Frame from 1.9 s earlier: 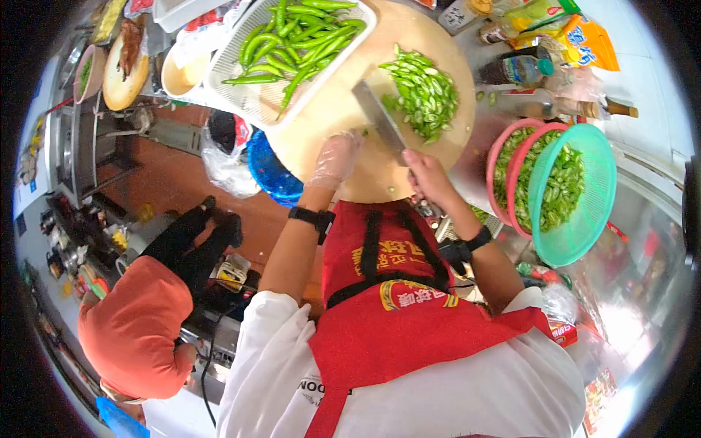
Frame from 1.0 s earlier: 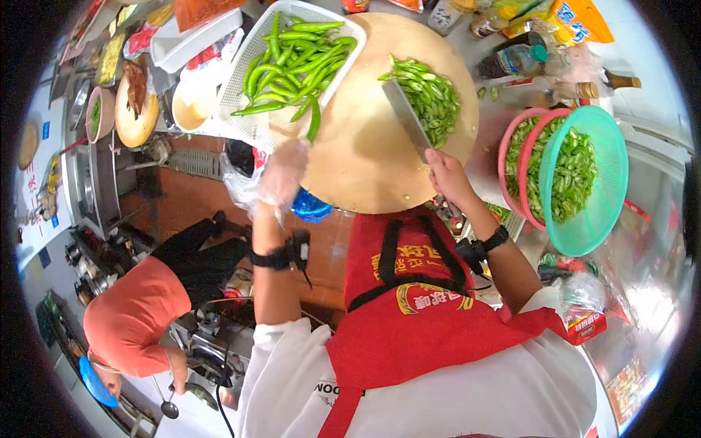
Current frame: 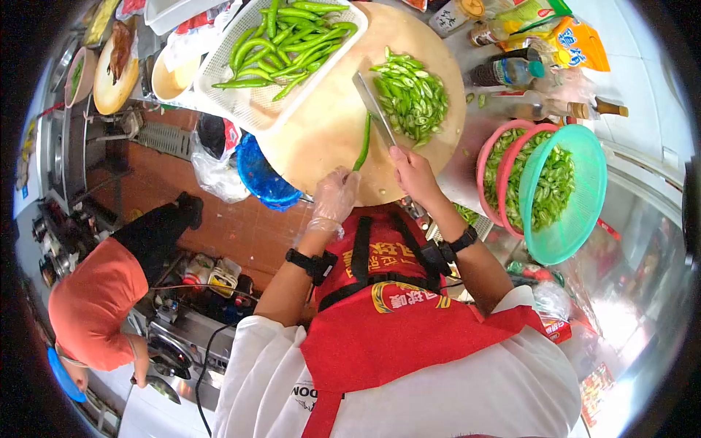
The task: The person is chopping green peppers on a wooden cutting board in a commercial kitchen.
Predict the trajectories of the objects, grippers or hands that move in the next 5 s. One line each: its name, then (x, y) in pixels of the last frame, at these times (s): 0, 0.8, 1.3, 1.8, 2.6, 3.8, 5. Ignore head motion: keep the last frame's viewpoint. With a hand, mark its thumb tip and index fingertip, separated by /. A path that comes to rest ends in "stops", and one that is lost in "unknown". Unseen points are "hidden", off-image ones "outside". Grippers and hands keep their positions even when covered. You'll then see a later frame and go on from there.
steel cleaver: (375, 111) (375, 109) (375, 110) (370, 113) (392, 112) (392, 111) (381, 113)
long green pepper: (365, 142) (366, 131) (365, 128) (361, 125) (290, 152) hidden hidden
left hand: (356, 175)/(351, 182) (361, 153)/(358, 163) (364, 142)/(359, 150) (357, 141)/(357, 144) (290, 159)/(287, 159) (362, 164)/(364, 165) (364, 148)/(361, 156)
right hand: (393, 149)/(390, 147) (392, 149)/(385, 148) (391, 152)/(383, 162) (385, 157)/(379, 162) (409, 149)/(401, 159) (408, 149)/(399, 150) (395, 158)/(389, 159)

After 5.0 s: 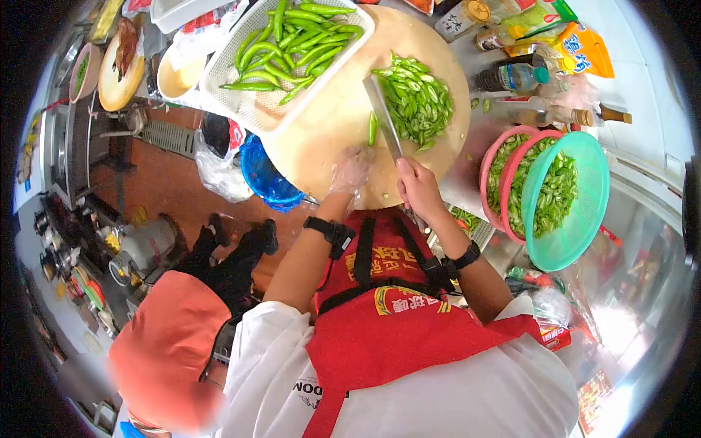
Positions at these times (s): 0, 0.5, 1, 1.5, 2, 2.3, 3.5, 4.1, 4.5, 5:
steel cleaver: (386, 117) (379, 120) (375, 122) (384, 121) (404, 117) (404, 116) (379, 116) (382, 116) (377, 118) (375, 119)
long green pepper: (372, 130) (368, 127) (366, 132) (337, 143) hidden hidden hidden hidden hidden hidden
long green pepper: (250, 87) (250, 87) (250, 87) (250, 87) (244, 83) (255, 75) (368, 137) (370, 129) (368, 125) (367, 124)
left hand: (369, 151)/(365, 159) (364, 144)/(362, 149) (362, 142)/(358, 151) (337, 147)/(330, 155) (277, 90)/(274, 85) (281, 88)/(277, 87) (359, 168)/(357, 168) (364, 151)/(363, 153) (367, 139)/(364, 143) (366, 132)/(362, 135)
right hand: (399, 162)/(393, 163) (395, 163)/(388, 162) (392, 166)/(385, 166) (405, 159)/(397, 167) (419, 151)/(410, 153) (421, 152)/(411, 153) (394, 156)/(390, 156) (396, 157)/(389, 157) (396, 159)/(389, 161) (393, 159)/(387, 164)

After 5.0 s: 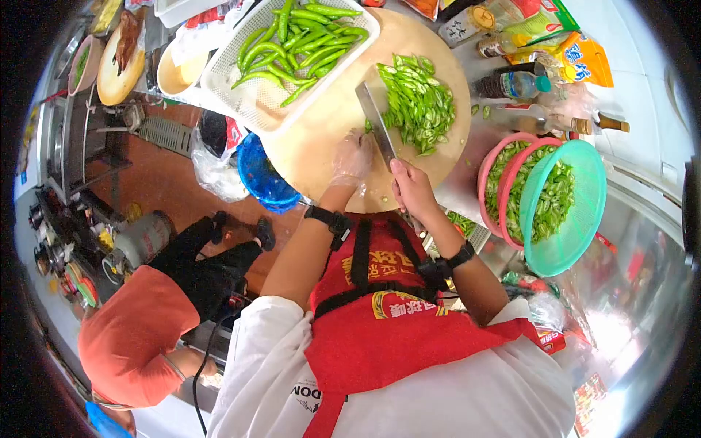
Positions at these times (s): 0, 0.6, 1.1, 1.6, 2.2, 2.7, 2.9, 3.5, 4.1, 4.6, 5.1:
steel cleaver: (377, 123) (384, 121) (402, 116) (401, 115) (385, 114) (384, 115) (385, 112) (385, 112) (384, 113) (379, 116) (376, 122)
long green pepper: (368, 127) (317, 138) hidden hidden hidden hidden hidden hidden hidden hidden hidden
long green pepper: hidden hidden hidden (330, 65) (371, 138) (369, 136) (371, 132) (370, 126) (370, 122) (369, 121) (366, 126)
left hand: (367, 135)/(363, 138) (317, 144)/(314, 148) (296, 47)/(292, 41) (298, 92)/(296, 84) (366, 171)/(366, 182) (362, 166)/(362, 167) (360, 160)/(364, 162) (363, 150)/(363, 156) (363, 142)/(361, 146) (364, 134)/(359, 139) (363, 130)/(356, 138)
right hand: (394, 163)/(387, 167) (406, 157)/(401, 172) (414, 156)/(410, 149) (413, 158)/(411, 151) (399, 153)/(393, 150) (398, 156)/(392, 152) (397, 156)/(389, 155) (400, 155)/(391, 158) (395, 157)/(388, 164) (395, 157)/(390, 171) (393, 161)/(383, 162)

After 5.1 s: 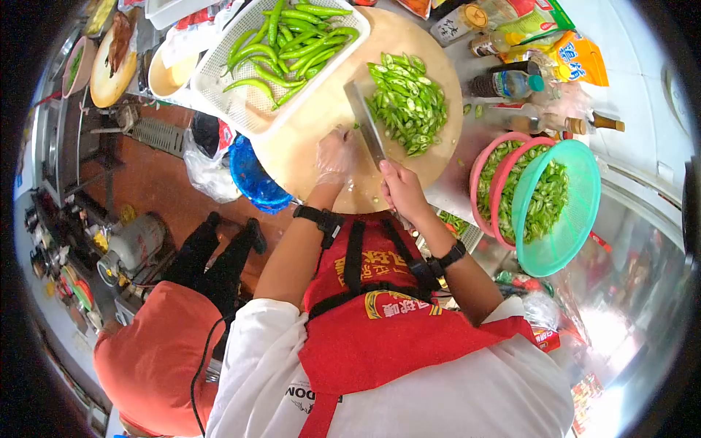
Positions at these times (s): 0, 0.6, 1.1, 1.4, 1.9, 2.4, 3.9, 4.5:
steel cleaver: (366, 123) (398, 115) (397, 114) (388, 113) (377, 116) (377, 120) (367, 128) (388, 121)
long green pepper: hidden hidden (323, 45) (362, 126) (361, 142) (366, 135) (358, 132) (310, 158)
left hand: (354, 131)/(347, 139) (266, 145)/(265, 147) (302, 60)/(299, 50) (349, 148)/(349, 137) (348, 168)/(346, 170) (360, 161)/(356, 168) (358, 141)/(354, 147) (302, 154)/(300, 154)
right hand: (383, 162)/(374, 163) (412, 149)/(400, 157) (410, 151)/(400, 155) (401, 153)/(391, 156) (392, 157)/(386, 160) (392, 163)/(385, 163) (385, 168)/(378, 163) (406, 158)/(395, 167)

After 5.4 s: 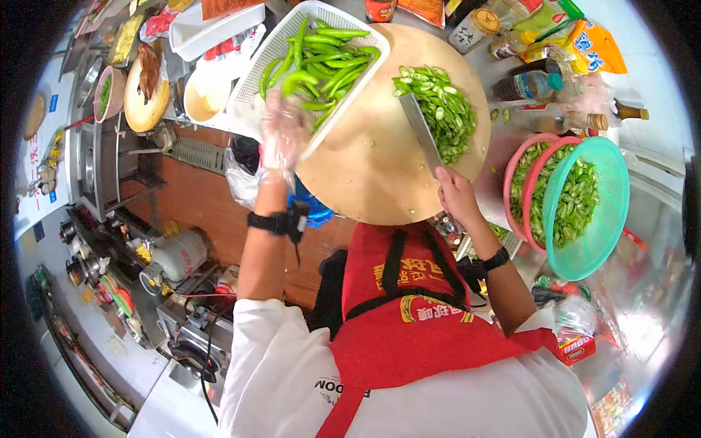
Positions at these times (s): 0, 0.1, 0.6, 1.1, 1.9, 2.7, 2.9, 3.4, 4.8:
steel cleaver: (422, 134) (418, 131) (405, 135) (406, 133) (405, 134) (408, 137) (404, 138) (403, 138) (395, 144)
curved green pepper: (298, 78) (355, 113) (396, 156) (396, 148) (396, 146) (394, 145) (394, 145) (393, 145) (386, 145)
left hand: (305, 103)/(297, 85) (357, 138)/(357, 122) (386, 181)/(381, 183) (389, 175)/(387, 175) (393, 170)/(389, 171) (393, 164)/(384, 165) (394, 162)/(384, 164) (390, 158)/(383, 160) (381, 156)/(380, 155)
right hand: (438, 171)/(432, 174) (435, 171)/(431, 172) (420, 177)/(419, 171) (421, 175)/(417, 175) (421, 176)/(417, 173) (422, 179)/(417, 178) (420, 179)/(417, 178) (419, 179)/(412, 180) (418, 180)/(411, 188)

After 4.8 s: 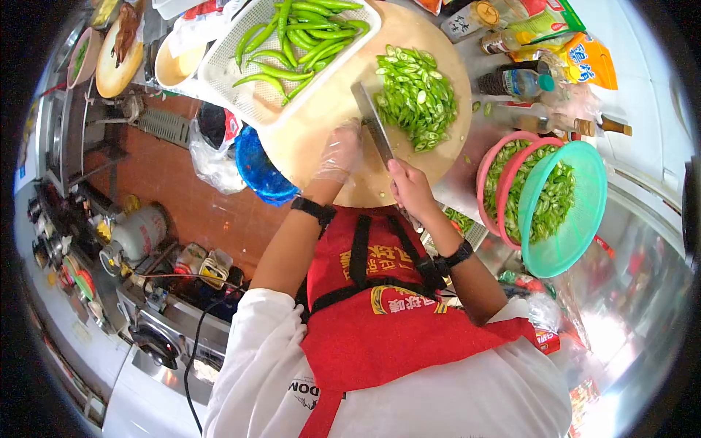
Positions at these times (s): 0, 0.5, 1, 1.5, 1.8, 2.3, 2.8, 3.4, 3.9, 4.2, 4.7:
steel cleaver: (372, 123) (399, 117) (397, 117) (367, 132) (354, 139) (361, 132) (383, 111) (386, 112) (383, 112) (376, 116) (371, 120)
long green pepper: (283, 73) (283, 73) (284, 72) (333, 143) (321, 153) (309, 152) (368, 131) (370, 124) (370, 119) (367, 123) (363, 127)
left hand: (355, 135)/(354, 133) (242, 128)/(240, 115) (265, 94)/(258, 89) (314, 169)/(312, 173) (307, 175)/(302, 178) (294, 177)/(295, 176) (352, 159)/(347, 162) (364, 147)/(357, 153) (362, 141)/(360, 142) (364, 138)/(361, 139) (361, 134)/(354, 140)
right hand: (393, 162)/(384, 170) (415, 154)/(405, 157) (411, 158)/(406, 153) (391, 176)/(388, 168) (383, 177)/(380, 172) (384, 171)/(377, 179) (398, 153)/(390, 153) (395, 157)/(386, 159) (394, 158)/(385, 163) stops

